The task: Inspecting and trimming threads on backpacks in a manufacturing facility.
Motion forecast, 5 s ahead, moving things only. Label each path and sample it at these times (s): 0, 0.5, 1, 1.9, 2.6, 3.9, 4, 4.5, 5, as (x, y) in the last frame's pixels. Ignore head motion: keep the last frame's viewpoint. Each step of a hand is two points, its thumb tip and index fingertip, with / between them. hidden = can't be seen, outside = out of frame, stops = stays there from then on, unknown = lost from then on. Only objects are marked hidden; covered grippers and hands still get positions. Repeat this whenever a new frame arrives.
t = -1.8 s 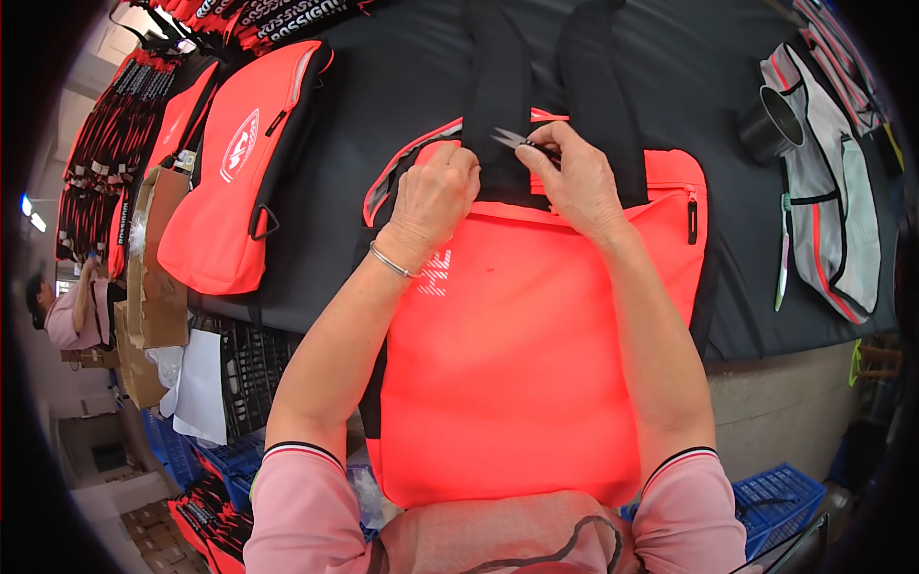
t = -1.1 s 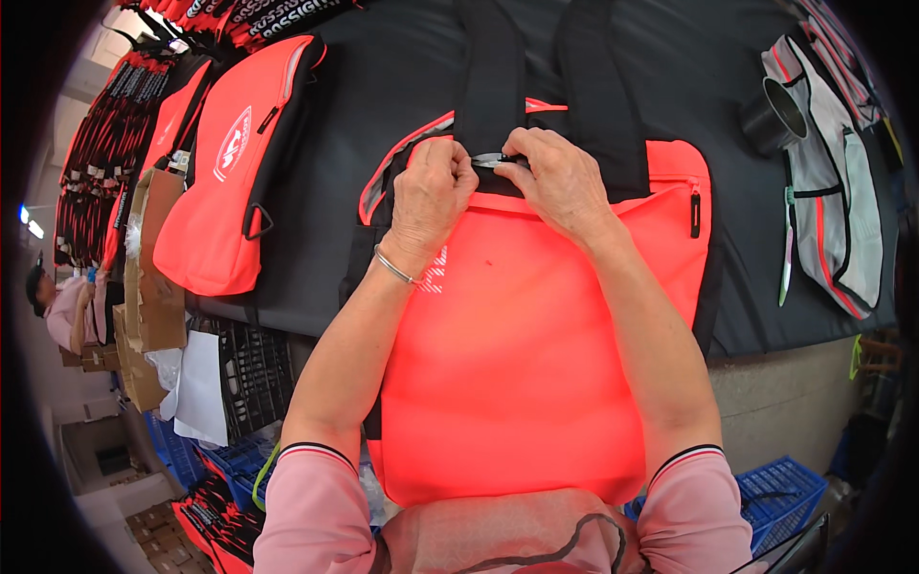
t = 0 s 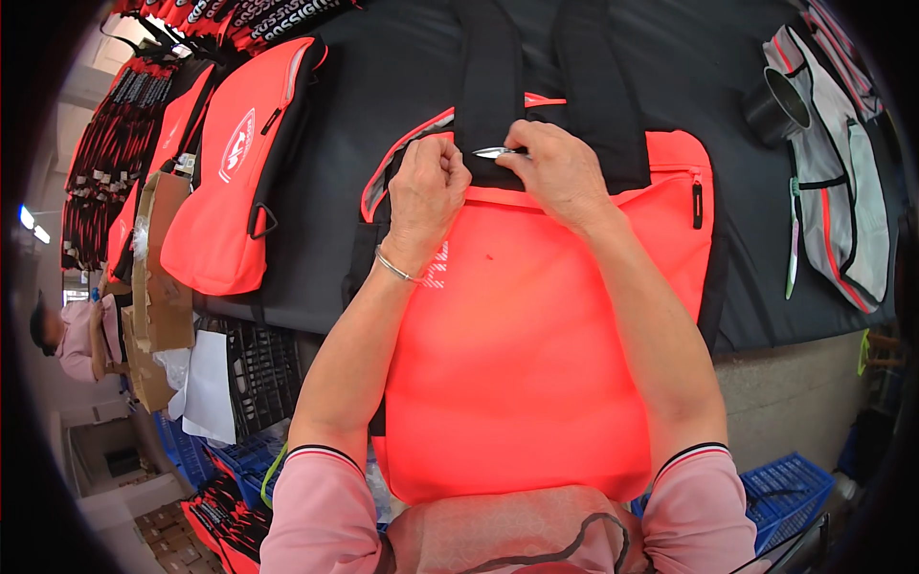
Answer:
small black-handled thread snips: (504, 152) (536, 179) (522, 239) (508, 234) (504, 236) (504, 234) (505, 233) (502, 168) (481, 186)
left hand: (453, 159)/(450, 156) (477, 278)/(477, 275) (429, 216)/(459, 179) (447, 176)/(448, 170) (448, 190)/(446, 188) (467, 187)/(465, 180) (466, 186)/(466, 180) (447, 196)/(446, 190) (449, 193)/(449, 187)
right hand: (503, 155)/(519, 147) (528, 193)/(533, 180) (542, 242)/(523, 230) (534, 240)/(514, 226) (526, 241)/(511, 227) (524, 236)/(512, 225) (524, 235)/(512, 224) (499, 181)/(516, 163) (480, 194)/(498, 179)

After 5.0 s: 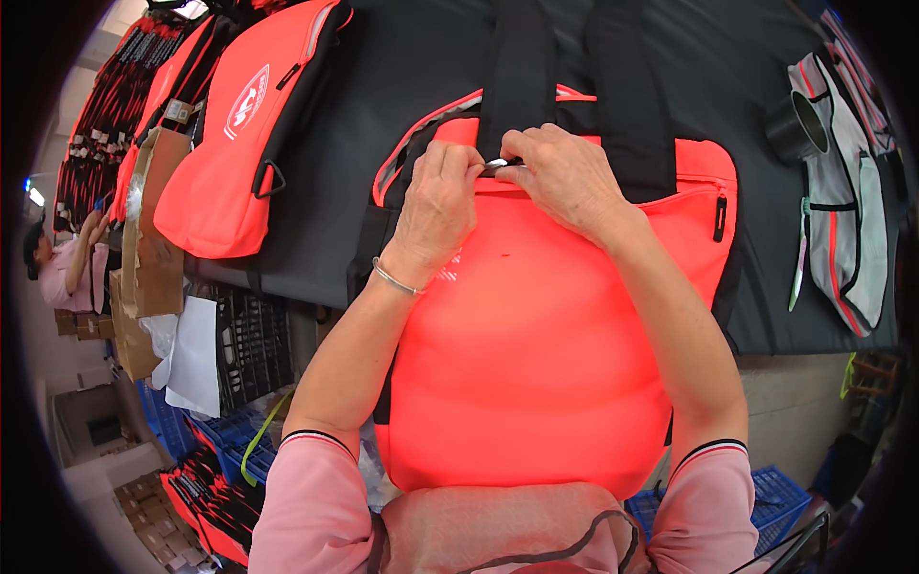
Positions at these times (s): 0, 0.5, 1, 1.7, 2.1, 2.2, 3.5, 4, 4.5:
neon red HERO backpack with black straps: (543, 290) (540, 302) (536, 304) (528, 304) (530, 312) (529, 306) (532, 307) (538, 291) (530, 301)
small black-handled thread snips: (505, 164) (652, 105) (638, 279) (673, 263) (674, 265) (678, 263) (655, 242) (654, 50) (616, 152)
left hand: (471, 167)/(473, 161) (550, 395)/(547, 385) (537, 359)/(551, 301) (408, 294)/(369, 254) (408, 303)/(372, 270) (406, 316)/(377, 282) (421, 403)/(405, 355) (400, 396)/(388, 338) (308, 88)/(317, 60)
right hand: (504, 172)/(522, 159) (637, 123)/(661, 99) (634, 265)/(640, 252) (657, 246)/(665, 249) (660, 248)/(667, 252) (667, 248)/(671, 248) (632, 232)/(631, 243) (643, 54)/(648, 70) (595, 153)/(598, 124)

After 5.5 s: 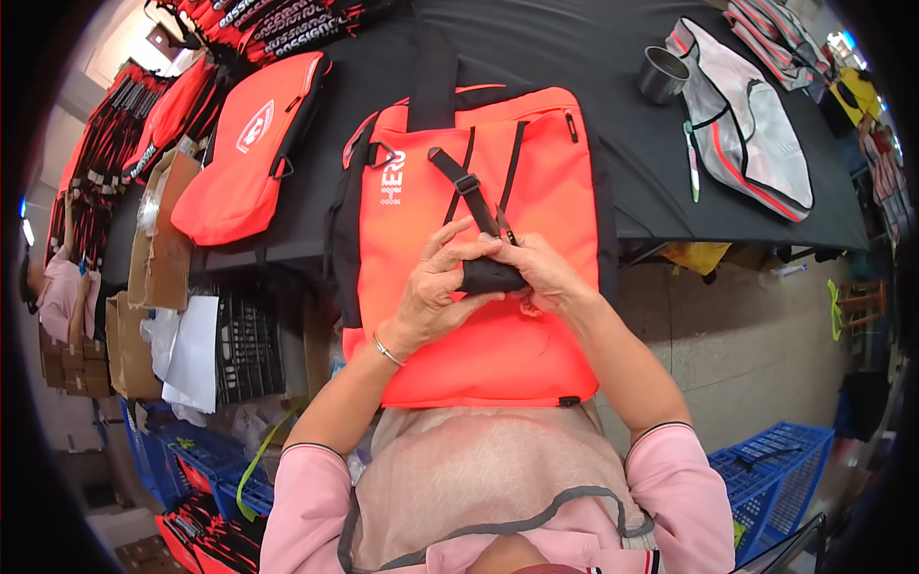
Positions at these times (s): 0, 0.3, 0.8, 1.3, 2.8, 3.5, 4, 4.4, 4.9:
small black-handled thread snips: (508, 234) (542, 268) (521, 274) (525, 280) (511, 297) (520, 242) (517, 241) (514, 272) (539, 307)
left hand: (495, 297)/(499, 273) (487, 278)/(485, 249) (491, 282)/(496, 263) (493, 292)/(502, 269) (475, 343)/(460, 304) (492, 322)/(488, 293) (498, 353)/(496, 327) (498, 346)/(485, 324) (509, 339)/(493, 331)
right hand: (488, 236)/(481, 257) (534, 268)/(535, 250) (519, 276)/(530, 272) (525, 280)/(534, 277) (490, 306)/(505, 318) (489, 249)/(487, 255) (495, 247)/(502, 265) (503, 280)/(516, 291) (539, 318)/(555, 305)

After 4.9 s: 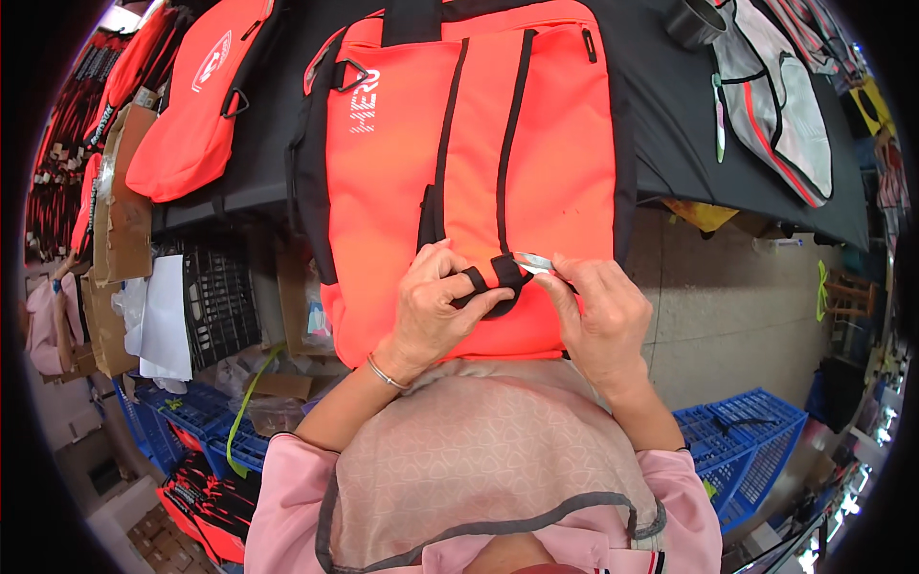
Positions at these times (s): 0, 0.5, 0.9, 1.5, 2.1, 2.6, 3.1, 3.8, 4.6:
small black-handled thread snips: (543, 265) (532, 269) (531, 270) (559, 269) (537, 280) (537, 281) (553, 274) (587, 253) (534, 242)
left hand: (503, 296)/(485, 286) (499, 294)/(492, 282) (495, 294)/(494, 281) (489, 307)/(490, 290) (491, 306)/(489, 293) (487, 307)/(487, 292) (487, 309)/(486, 295) (491, 307)/(492, 288) (460, 265)/(488, 251)
right hand: (542, 278)/(562, 264) (535, 282)/(554, 271) (535, 284)/(552, 269) (551, 275)/(572, 273) (538, 288)/(562, 283) (542, 286)/(560, 277) (544, 276)/(554, 273) (559, 249)/(559, 256) (509, 250)/(510, 235)

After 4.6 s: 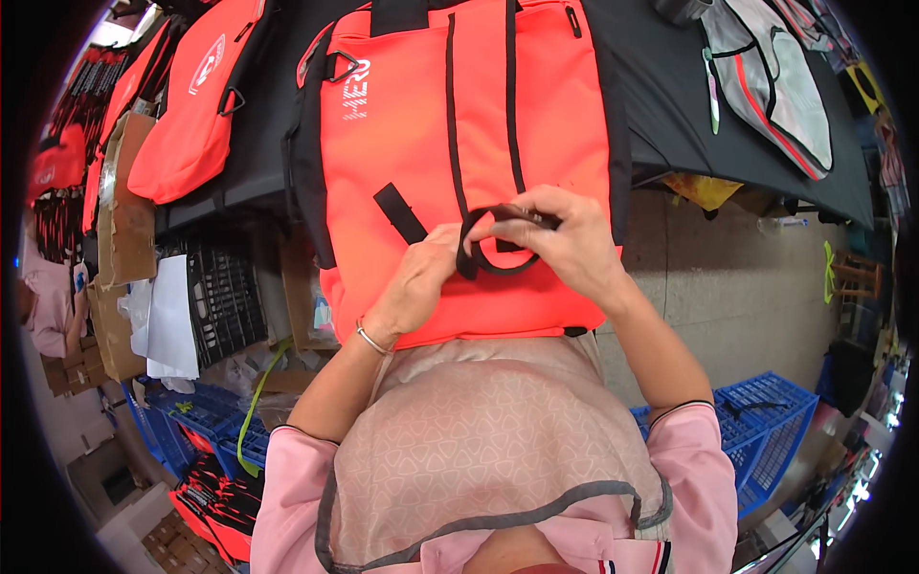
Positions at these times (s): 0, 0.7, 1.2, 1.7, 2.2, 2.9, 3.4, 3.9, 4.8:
small black-handled thread snips: (528, 217) (544, 229) (508, 293) (550, 285) (506, 299) (500, 276) (601, 256) (705, 182) (533, 53)
left hand: (456, 243)/(484, 230) (497, 249)/(487, 243) (498, 247)/(484, 250) (495, 245)/(479, 244) (494, 243)/(481, 244) (493, 235)/(484, 242) (490, 224)/(479, 234) (518, 355)/(504, 328) (467, 110)/(463, 74)
right hand: (504, 225)/(504, 210) (522, 222)/(523, 217) (520, 280)/(510, 270) (539, 281)/(531, 265) (510, 279)/(505, 265) (506, 267)/(502, 259) (572, 264)/(577, 261) (682, 168)/(686, 156) (506, 58)/(519, 48)

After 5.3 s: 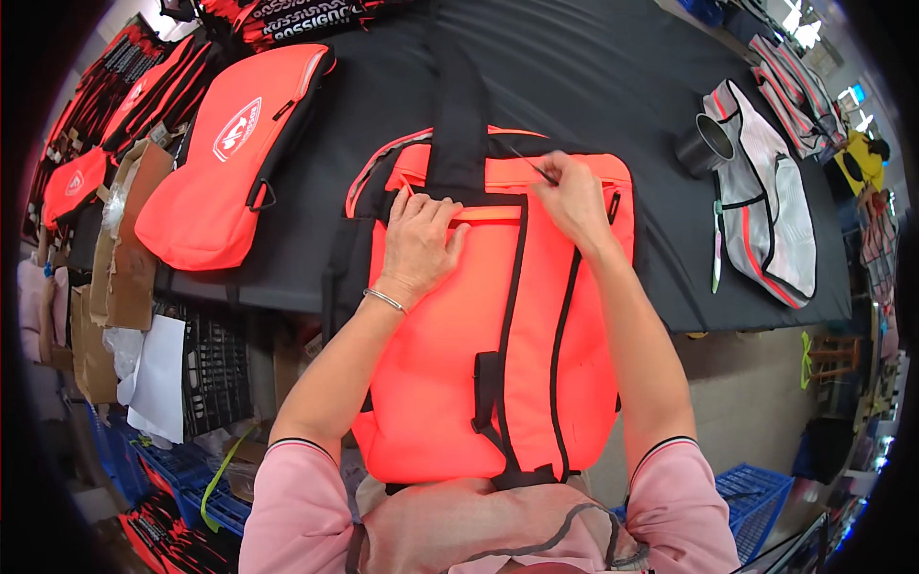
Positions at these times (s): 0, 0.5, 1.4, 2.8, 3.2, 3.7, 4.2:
neon red HERO backpack with black straps: (491, 304) (497, 303) (508, 314) (517, 316) (509, 324) (500, 334) (491, 329)
small black-handled thread snips: (537, 168) (519, 98) (636, 278) (596, 362) (636, 363) (485, 446) (619, 471)
left hand: (461, 225)/(456, 206) (465, 218)/(461, 193) (565, 336)/(569, 303) (554, 368)/(567, 350) (515, 406)/(515, 400) (481, 471)/(478, 467) (464, 408)/(482, 402)
right hand: (534, 179)/(541, 170) (495, 96)/(503, 112) (603, 272)/(601, 302) (596, 365)/(595, 369) (617, 353)/(619, 341) (495, 442)/(484, 432) (589, 481)/(582, 454)

